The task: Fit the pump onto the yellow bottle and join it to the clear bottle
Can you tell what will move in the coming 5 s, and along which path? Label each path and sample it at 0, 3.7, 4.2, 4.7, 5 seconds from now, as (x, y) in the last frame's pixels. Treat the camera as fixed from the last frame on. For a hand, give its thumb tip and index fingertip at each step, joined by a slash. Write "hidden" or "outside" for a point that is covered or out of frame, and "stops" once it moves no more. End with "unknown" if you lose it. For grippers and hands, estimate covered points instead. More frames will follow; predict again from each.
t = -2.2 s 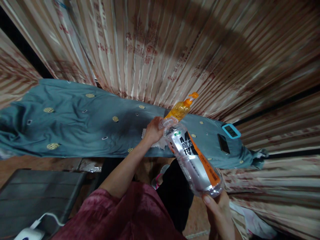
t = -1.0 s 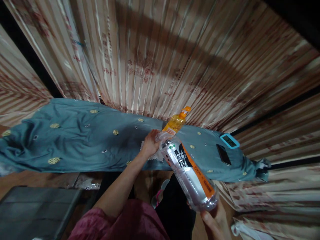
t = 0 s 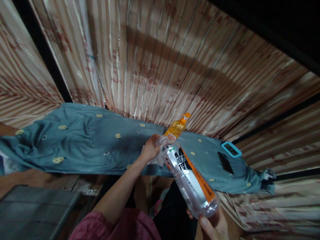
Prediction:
right hand: (197, 209)/(201, 195) (199, 205)/(199, 188) unknown

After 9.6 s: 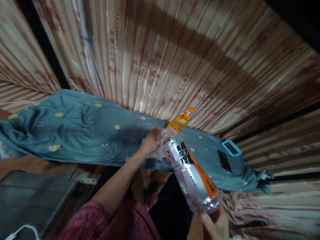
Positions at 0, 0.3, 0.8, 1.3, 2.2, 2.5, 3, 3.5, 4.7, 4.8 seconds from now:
right hand: (197, 202)/(200, 187) (195, 203)/(200, 188) (192, 204)/(198, 187) (196, 202)/(198, 186) (197, 202)/(201, 185) (196, 202)/(200, 186) (198, 201)/(203, 182) (197, 201)/(203, 183) (199, 203)/(208, 183) (199, 202)/(207, 183)

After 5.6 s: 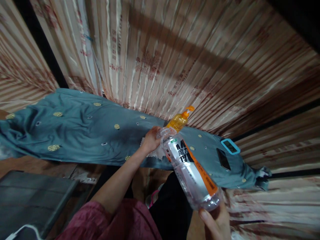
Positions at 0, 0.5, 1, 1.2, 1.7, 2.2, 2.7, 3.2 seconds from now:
right hand: (198, 199)/(204, 179) (196, 198)/(196, 181) (189, 209)/(195, 184) (189, 208)/(196, 184) (195, 205)/(198, 182) (194, 206)/(196, 193) (193, 203)/(198, 193) (192, 201)/(194, 189)

